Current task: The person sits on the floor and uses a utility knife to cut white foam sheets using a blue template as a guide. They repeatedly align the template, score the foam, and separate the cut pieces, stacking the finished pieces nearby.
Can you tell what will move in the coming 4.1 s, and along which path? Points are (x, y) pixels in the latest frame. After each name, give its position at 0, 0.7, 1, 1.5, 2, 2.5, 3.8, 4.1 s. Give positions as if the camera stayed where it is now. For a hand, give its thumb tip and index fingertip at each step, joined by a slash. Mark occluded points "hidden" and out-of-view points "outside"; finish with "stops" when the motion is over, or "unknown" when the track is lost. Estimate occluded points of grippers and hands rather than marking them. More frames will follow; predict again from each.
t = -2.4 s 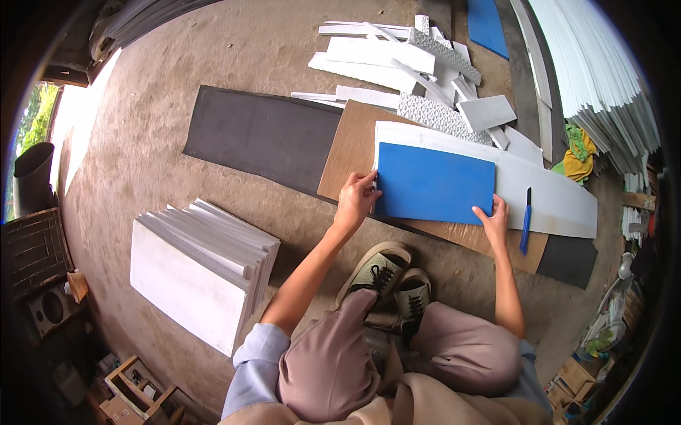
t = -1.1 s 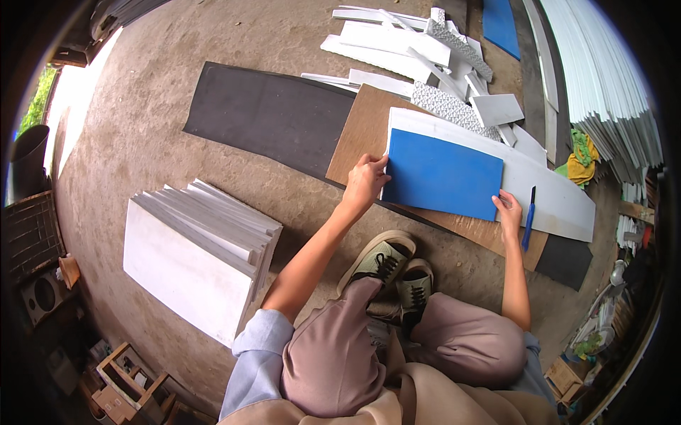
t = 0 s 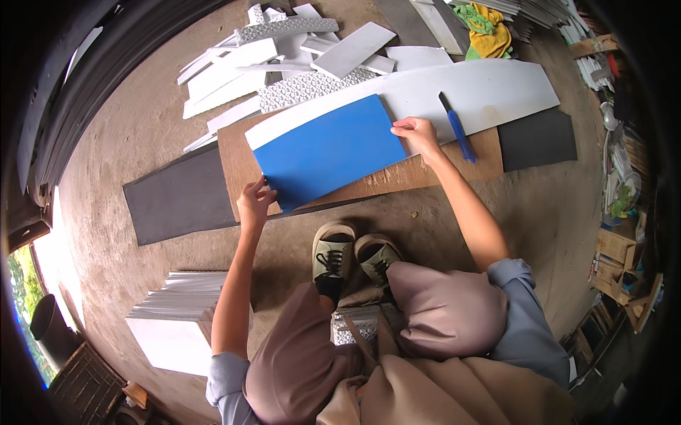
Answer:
blue rectangular template: (330, 151) (325, 153) (326, 153) (329, 151) (328, 153) (326, 154) (302, 159) (304, 160)
left hand: (272, 193)/(262, 176) (268, 195)/(259, 179) (270, 188)/(262, 173) (275, 189)/(265, 174) (275, 189)/(265, 176) (274, 184)/(269, 181) (368, 179)/(351, 128) (368, 179)/(352, 130)
right hand: (392, 130)/(394, 126) (386, 132)/(390, 130) (390, 130)/(394, 129) (394, 130)/(397, 128) (394, 130)/(398, 129) (390, 131)/(395, 129) (362, 144)/(370, 143) (363, 145)/(370, 146)

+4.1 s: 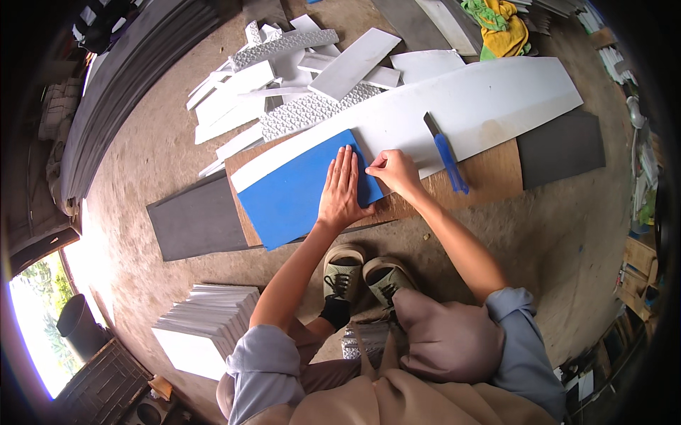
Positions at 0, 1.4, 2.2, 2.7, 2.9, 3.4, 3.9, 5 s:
blue utility knife: (446, 155) (412, 155) (362, 151) (371, 161) (389, 183) (398, 214) (365, 146) (393, 212)
right hand: (367, 169)/(376, 169) (414, 148)/(415, 169) (360, 144)/(369, 139) (359, 143)/(365, 145) (373, 167)/(377, 169) (394, 214)/(399, 211) (358, 141)/(366, 138) (387, 210)/(394, 202)

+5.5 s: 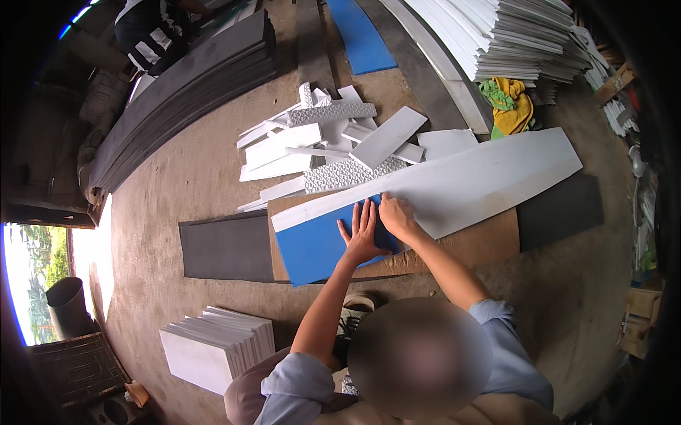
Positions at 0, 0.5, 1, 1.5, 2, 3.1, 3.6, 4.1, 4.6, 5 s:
blue rectangular template: hidden (332, 240) (331, 238) (328, 237) (327, 223) stops
blue utility knife: (388, 210) (390, 222) (413, 264) (393, 244) (396, 237) (403, 241) (402, 244) (403, 244) (392, 208) (392, 209)
right hand: (382, 203)/(387, 201) (384, 219)/(389, 221) (407, 253)/(410, 251) (390, 237)/(392, 232) (392, 230)/(393, 223) (399, 237)/(397, 232) (400, 241)/(396, 235) (402, 240)/(398, 234) (375, 190)/(383, 190) (374, 191)/(380, 195)

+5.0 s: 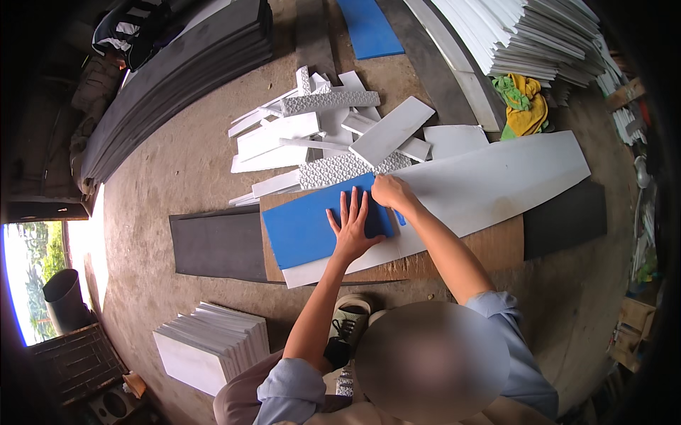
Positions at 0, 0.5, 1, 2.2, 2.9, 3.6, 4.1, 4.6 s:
blue rectangular template: (325, 217) (324, 218) (328, 219) hidden hidden (279, 208) (248, 200) (248, 200)
blue utility knife: (395, 207) (417, 263) (403, 204) (419, 251) (408, 243) (418, 217) (428, 207) (467, 204)
long white foam sheet: (479, 185) (479, 185) (479, 185) (479, 185) (479, 185) (479, 185) (480, 184) (518, 215)
rectangular white foam piece: hidden hidden hidden hidden hidden (337, 232) (330, 227) (354, 246)
right hand: (376, 188)/(382, 191) (399, 241)/(403, 244) (386, 185)/(391, 185) (401, 228)/(404, 227) (393, 224)/(396, 226) (407, 202)/(411, 205) (422, 201)/(425, 188) (464, 210)/(464, 167)

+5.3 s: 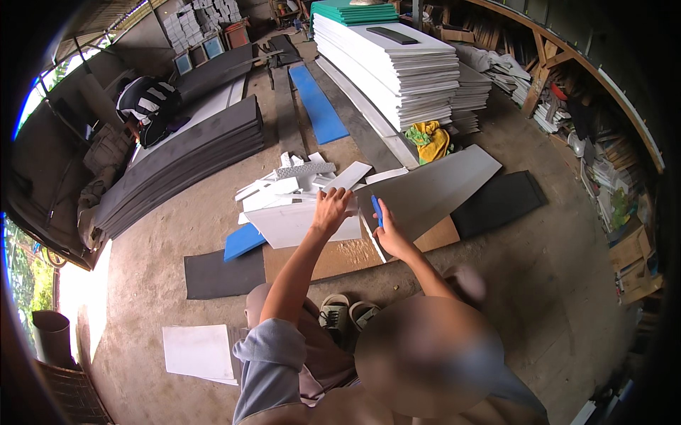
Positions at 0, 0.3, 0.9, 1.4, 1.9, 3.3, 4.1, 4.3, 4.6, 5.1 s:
blue rectangular template: (244, 241) (244, 241) (244, 241) (244, 241) (244, 241) (249, 235) (251, 231) (214, 222) (256, 230) (311, 257)
blue utility knife: (378, 211) (362, 219) (360, 237) (359, 243) (360, 253) (343, 205) (353, 231) (353, 220) (352, 213) (363, 223)
long white foam sheet: (426, 197) (421, 202) (422, 201) (422, 204) (422, 211) stops
rectangular white foam piece: (303, 222) (301, 243) (299, 242) (300, 243) (299, 243) (296, 234) (280, 242) stops
left hand: (352, 214)/(351, 195) (343, 237)/(342, 223) (344, 239)/(339, 229) (345, 239)/(341, 232) (346, 236)/(341, 228) (232, 257)/(223, 259) (241, 243)/(239, 251) (213, 237)/(210, 246) (236, 246)/(234, 247) (278, 273)/(257, 276)
right hand: (380, 227)/(382, 199) (366, 227)/(368, 216) (364, 247)/(368, 237) (361, 252)/(365, 245) (366, 261)/(371, 260) (346, 211)/(350, 206) (357, 245)/(360, 238) (353, 232)/(359, 228) (351, 221)/(361, 217) (369, 232)/(371, 220)

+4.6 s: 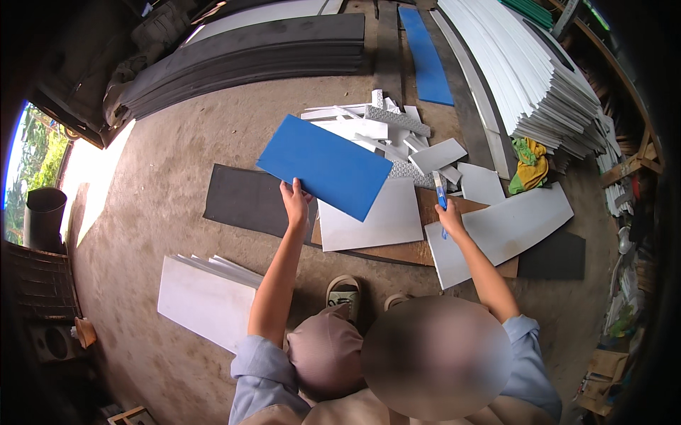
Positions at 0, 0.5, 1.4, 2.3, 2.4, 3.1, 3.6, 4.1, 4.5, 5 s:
blue rectangular template: (325, 167) (371, 222) (369, 222) (370, 222) (370, 222) (375, 219) stops
blue utility knife: (442, 199) (448, 215) stops
rectangular white foam piece: (372, 219) (372, 219) (372, 219) (370, 183) (369, 184) (358, 183) (359, 183) (360, 184) (366, 182) (378, 207)
left hand: (297, 180)/(291, 179) (331, 227)/(304, 221) (320, 232)/(316, 221) (320, 237)/(318, 223) (320, 237)/(318, 223) (324, 240)/(322, 218) (324, 244)/(322, 220) (325, 244)/(321, 222) (331, 238)/(322, 225) (329, 223)/(321, 215)
right hand: (435, 205)/(443, 204) (445, 226)/(453, 214) (427, 221)/(427, 208) (418, 227)/(424, 208) (418, 228)/(424, 208) (420, 228)/(425, 206) (420, 228)/(425, 205) (420, 228)/(424, 207) (418, 225)/(428, 211) (417, 218)/(421, 208)

